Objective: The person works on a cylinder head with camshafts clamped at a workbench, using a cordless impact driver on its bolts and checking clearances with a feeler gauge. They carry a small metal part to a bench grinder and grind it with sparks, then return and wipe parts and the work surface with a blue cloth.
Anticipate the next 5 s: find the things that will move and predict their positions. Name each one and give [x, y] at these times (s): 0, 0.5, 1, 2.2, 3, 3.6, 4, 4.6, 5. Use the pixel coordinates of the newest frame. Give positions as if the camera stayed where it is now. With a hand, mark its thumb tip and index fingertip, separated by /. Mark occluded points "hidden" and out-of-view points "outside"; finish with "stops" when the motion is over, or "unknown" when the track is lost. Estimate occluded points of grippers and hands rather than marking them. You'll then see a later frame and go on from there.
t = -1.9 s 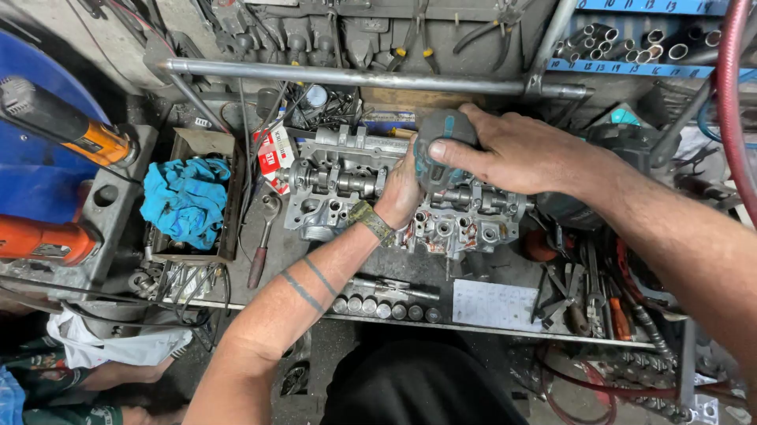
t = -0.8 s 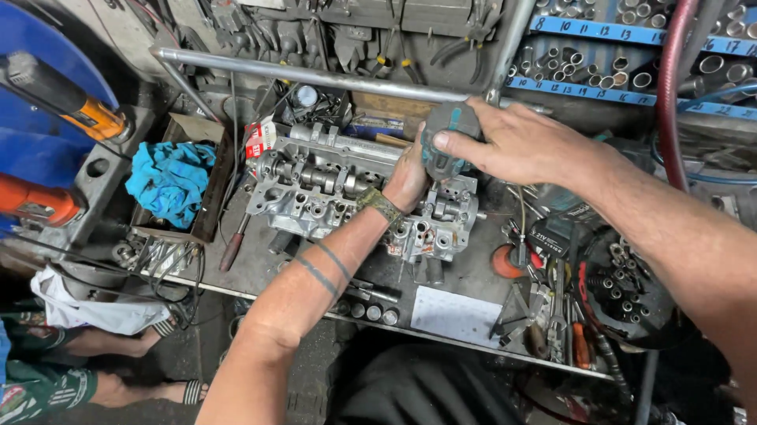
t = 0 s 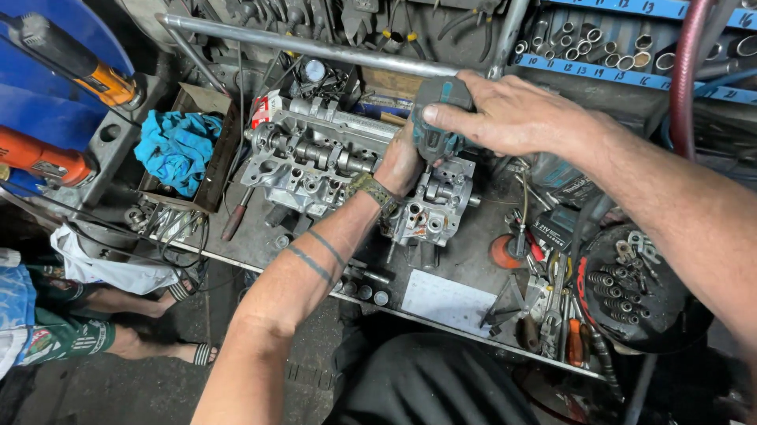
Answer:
teal cordless impact driver: [450, 120] [435, 139] [431, 141] [279, 62] [281, 63] [271, 74] [272, 77] [243, 59] [247, 65]
left hand: [414, 108]/[440, 125] [398, 127]/[427, 146] [395, 136]/[427, 143] [264, 53]/[293, 70] [270, 57]/[298, 71] [259, 72]/[288, 79] [255, 71]/[287, 70] [226, 52]/[263, 68] [234, 60]/[268, 70]
right hand: [429, 116]/[461, 82] [410, 136]/[450, 97] [413, 143]/[453, 92] [206, 39]/[258, 31] [207, 42]/[264, 41] [195, 58]/[258, 53] [203, 62]/[257, 50] [168, 37]/[219, 30] [171, 43]/[215, 36]

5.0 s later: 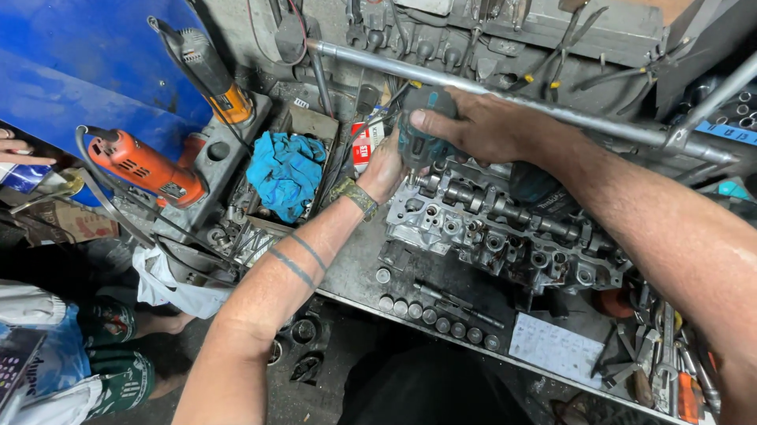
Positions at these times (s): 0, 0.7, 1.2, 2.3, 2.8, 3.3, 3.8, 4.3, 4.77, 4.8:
teal cordless impact driver: [435, 132] [438, 131] [671, 174] [739, 213] [744, 223] [750, 229] [741, 235] [741, 236] outside outside
left hand: [398, 118]/[425, 129] [395, 110]/[429, 135] [611, 129]/[637, 165] [668, 169]/[686, 201] [666, 181]/[678, 220] [672, 190]/[691, 228] [655, 199]/[664, 225] [657, 201]/[670, 228] outside outside
right hand: [417, 121]/[427, 106] [422, 123]/[443, 109] [663, 160]/[686, 165] [756, 207]/[742, 179] outside outside outside outside/[755, 193] outside outside

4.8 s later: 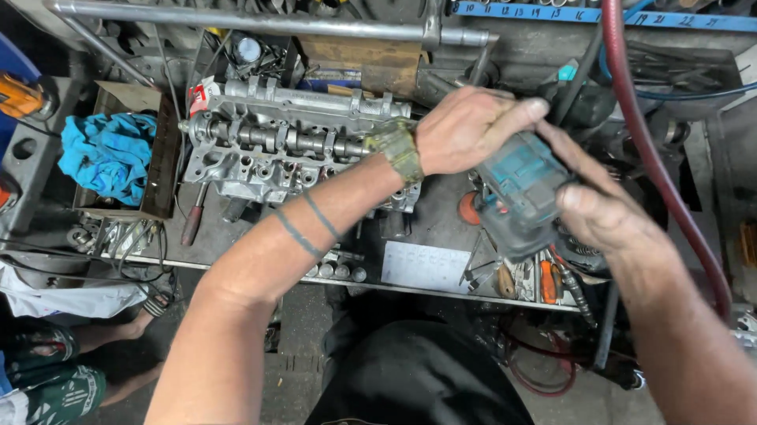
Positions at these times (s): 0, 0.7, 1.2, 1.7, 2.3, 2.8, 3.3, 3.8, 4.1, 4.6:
teal cordless impact driver: [523, 191] [468, 182] [457, 175] [426, 158] stops
steel camshaft: [303, 141] [303, 141] [303, 141] [303, 141] [313, 166] [317, 163] [317, 159] [321, 161] [309, 161] [310, 163]
small driver socket bit: hidden [256, 272] [242, 250] [109, 217] hidden hidden hidden hidden hidden hidden
left hand: [536, 106]/[525, 129] [254, 275]/[263, 265] [258, 245]/[268, 236] [113, 200]/[125, 200] [195, 131]/[198, 168] [181, 125]/[189, 152] [187, 118]/[192, 147] [202, 143]/[200, 159] [176, 125]/[178, 149] [185, 128]/[179, 167]
right hand: [563, 196]/[522, 119] [466, 200]/[488, 149] [455, 193]/[481, 165] [410, 205]/[410, 196] [419, 174]/[415, 180] [420, 172]/[419, 171] [417, 164]/[413, 170] [418, 183]/[418, 170] [414, 186]/[415, 163] [415, 188]/[411, 165]

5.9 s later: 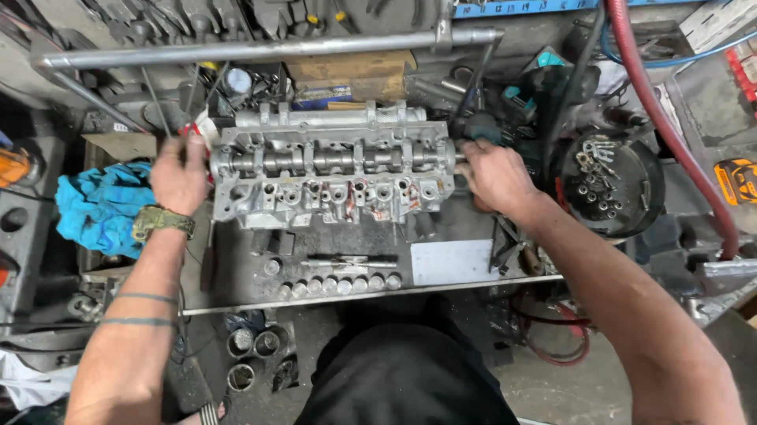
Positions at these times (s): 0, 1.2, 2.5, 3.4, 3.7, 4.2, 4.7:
fan of feeler gauge blades: [506, 242] [577, 210] [472, 99] [475, 93] [468, 97] [467, 89] [459, 89]
steel camshaft: [339, 158] [352, 149] stops
left hand: [194, 139]/[191, 143] [368, 217]/[384, 207] [396, 206]/[401, 206] [405, 205]/[409, 206] stops
right hand: [459, 169]/[464, 150] [577, 209]/[575, 210] [472, 109]/[467, 109] [471, 97]/[460, 95] [465, 89]/[461, 95] [467, 86]/[467, 86] [453, 95]/[450, 68]

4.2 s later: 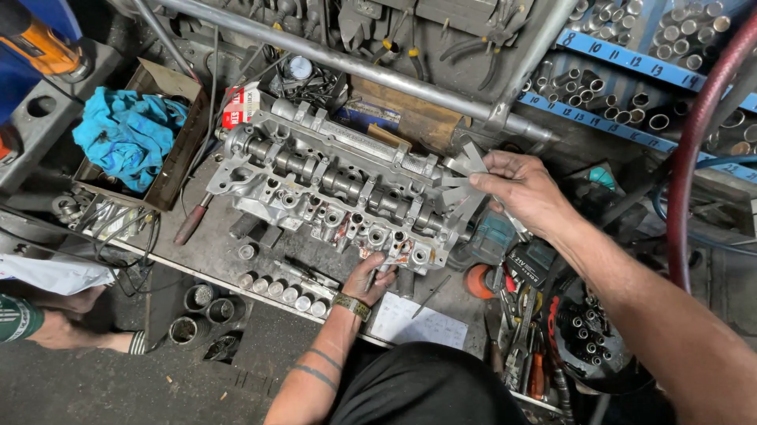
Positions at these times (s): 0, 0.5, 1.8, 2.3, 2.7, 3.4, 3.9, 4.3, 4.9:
fan of feeler gauge blades: [468, 185] [469, 177] [435, 191] [436, 193] [438, 194] [436, 191] [435, 193] [453, 173] [456, 197]
right hand: [472, 181]/[473, 181] [461, 180]/[473, 152] [433, 205]/[426, 192] [434, 208]/[428, 192] [433, 211]/[430, 197] [432, 207]/[428, 198] [434, 208]/[432, 188] [444, 187]/[447, 180] [443, 193]/[448, 197]

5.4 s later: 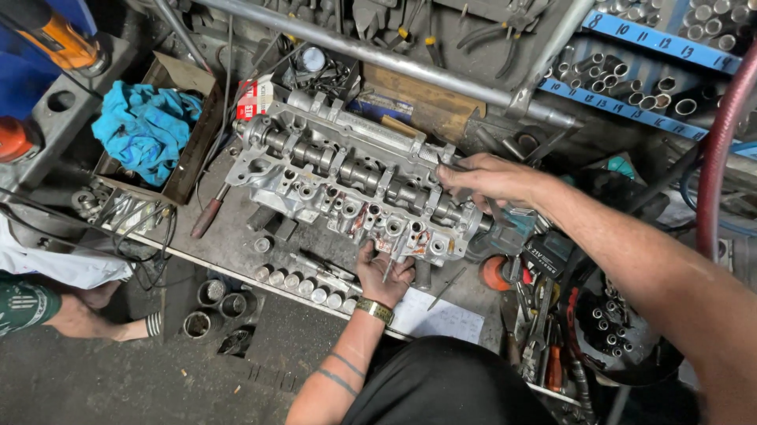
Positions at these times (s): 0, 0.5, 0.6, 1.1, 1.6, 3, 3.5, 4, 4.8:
fan of feeler gauge blades: [464, 179] [502, 324] [494, 339] [511, 311] stops
thin pen refill: [445, 290] [445, 290] [445, 290] [445, 290] hidden hidden hidden [432, 285] [452, 306]
left hand: [368, 236]/[402, 235] [389, 237]/[397, 238] [392, 238]/[401, 241] [390, 230]/[397, 233] [382, 220]/[397, 228] [380, 222]/[399, 227] [383, 226]/[398, 229] [400, 233]/[406, 234] [407, 244]/[405, 236]
right hand: [441, 171]/[449, 186] [500, 294]/[496, 305] [491, 323]/[496, 324] [469, 285]/[457, 282] [445, 248]/[430, 239] [441, 231]/[428, 231] [472, 250]/[459, 246] [433, 284]/[435, 266] [447, 314]/[442, 301]

